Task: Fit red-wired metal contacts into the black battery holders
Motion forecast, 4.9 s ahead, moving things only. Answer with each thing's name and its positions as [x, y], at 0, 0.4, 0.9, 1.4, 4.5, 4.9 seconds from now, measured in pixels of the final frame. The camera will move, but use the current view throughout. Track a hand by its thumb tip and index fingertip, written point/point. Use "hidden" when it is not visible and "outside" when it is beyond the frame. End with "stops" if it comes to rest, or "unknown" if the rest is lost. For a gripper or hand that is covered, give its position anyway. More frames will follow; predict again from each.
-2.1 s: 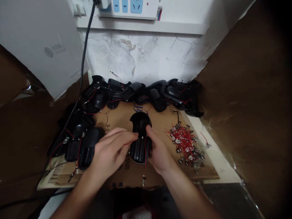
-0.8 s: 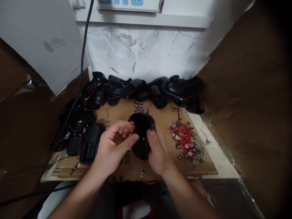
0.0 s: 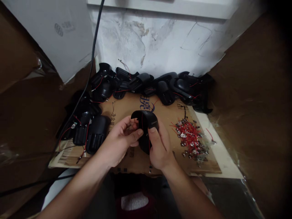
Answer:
black battery holder: [146, 130] [153, 120] [156, 120] hidden hidden hidden
black battery holder: [97, 134] [97, 134] [97, 134] [97, 134] [117, 128] [118, 129]
red-wired metal contact: [136, 125] [134, 142] [139, 124] [140, 120] [145, 135] [145, 135]
left hand: [150, 132]/[141, 125] [135, 143]/[133, 139] [140, 124]/[138, 122] [142, 123]/[141, 117] [118, 120]/[111, 114] [81, 135]/[83, 127]
right hand: [149, 124]/[141, 115] [155, 110]/[149, 113] [163, 106]/[153, 111] unknown

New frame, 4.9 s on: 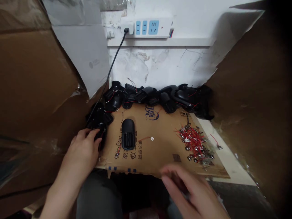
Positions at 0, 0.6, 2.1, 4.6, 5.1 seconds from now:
black battery holder: [128, 134] [132, 127] [171, 122] hidden hidden
black battery holder: [99, 133] [104, 131] [140, 121] hidden hidden
black battery holder: [88, 130] [88, 130] [88, 130] [121, 122] [141, 119]
left hand: [99, 137]/[100, 132] [112, 139]/[104, 126] [144, 135]/[130, 114] [117, 114]/[119, 106] [136, 114]/[134, 106]
right hand: [160, 178]/[158, 177] [128, 134]/[132, 127] [181, 122]/[170, 120] unknown

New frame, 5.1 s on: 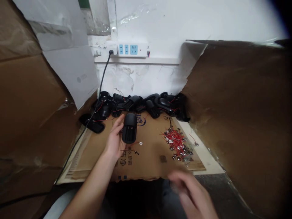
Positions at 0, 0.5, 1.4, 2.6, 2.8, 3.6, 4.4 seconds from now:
black battery holder: [130, 128] [127, 127] [130, 129] [134, 131] [137, 129] hidden [134, 135]
red-wired metal contact: [141, 144] [133, 138] [117, 126] [125, 130] [127, 131] [129, 132] [133, 139]
left hand: [125, 123]/[124, 115] [124, 133]/[125, 128] [119, 127]/[115, 126] [126, 130]/[125, 131] [127, 130]/[126, 129] [127, 133]/[128, 132] [128, 140]/[133, 138]
right hand: [169, 170]/[160, 164] [133, 130]/[128, 132] [130, 136]/[134, 121] [139, 128]/[137, 126] [139, 127]/[141, 124] unknown

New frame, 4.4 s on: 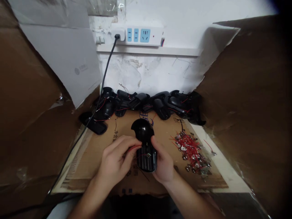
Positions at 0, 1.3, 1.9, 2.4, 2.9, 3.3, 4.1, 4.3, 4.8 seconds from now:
black battery holder: [145, 145] [148, 147] [147, 148] [148, 141] [149, 138] [144, 142] [144, 140] [144, 140] [144, 143]
red-wired metal contact: [140, 145] [142, 143] [143, 144] [146, 167] hidden hidden hidden hidden hidden
left hand: [134, 146]/[141, 145] [146, 146]/[143, 147] [147, 147]/[144, 148] [146, 143]/[132, 144] [153, 150]/[151, 146] [146, 146]/[149, 140] [144, 149]/[143, 143] [144, 150]/[149, 139] [144, 145]/[141, 142]
right hand: [152, 135]/[141, 138] [153, 142]/[142, 134] [151, 141]/[142, 133] [154, 135]/[143, 133] [157, 127]/[146, 132] [150, 132]/[140, 141] [150, 130]/[140, 127] [150, 131]/[139, 130] [149, 129]/[137, 132]

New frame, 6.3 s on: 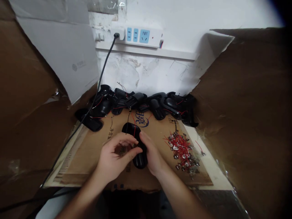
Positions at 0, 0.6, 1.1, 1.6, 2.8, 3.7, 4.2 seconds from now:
black battery holder: [136, 145] [141, 137] [140, 141] [137, 144] [133, 147] [141, 146] [143, 142]
left hand: [141, 150]/[136, 143] [142, 148]/[136, 145] [136, 144]/[135, 132] [138, 145]/[136, 142] [140, 143]/[135, 142] [137, 143]/[132, 134] [131, 143]/[136, 139]
right hand: [139, 131]/[131, 131] [139, 135]/[140, 121] [141, 131]/[135, 125] [140, 131]/[131, 130] [140, 137]/[131, 129] [140, 132]/[147, 128] [147, 129]/[140, 125]

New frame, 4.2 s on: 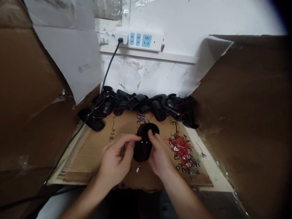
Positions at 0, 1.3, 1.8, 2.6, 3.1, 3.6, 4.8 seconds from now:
black battery holder: hidden hidden [110, 101] [185, 132] [160, 123] [163, 128] [156, 131]
black battery holder: hidden [114, 105] [130, 115] stops
red-wired metal contact: hidden [148, 145] [148, 145] [148, 145] [141, 140] hidden [138, 129]
left hand: [132, 143]/[137, 138] [124, 114]/[118, 110] [118, 102]/[109, 88] [156, 146]/[159, 134] [144, 144]/[146, 144] [139, 140]/[141, 143] [138, 125]/[139, 124]

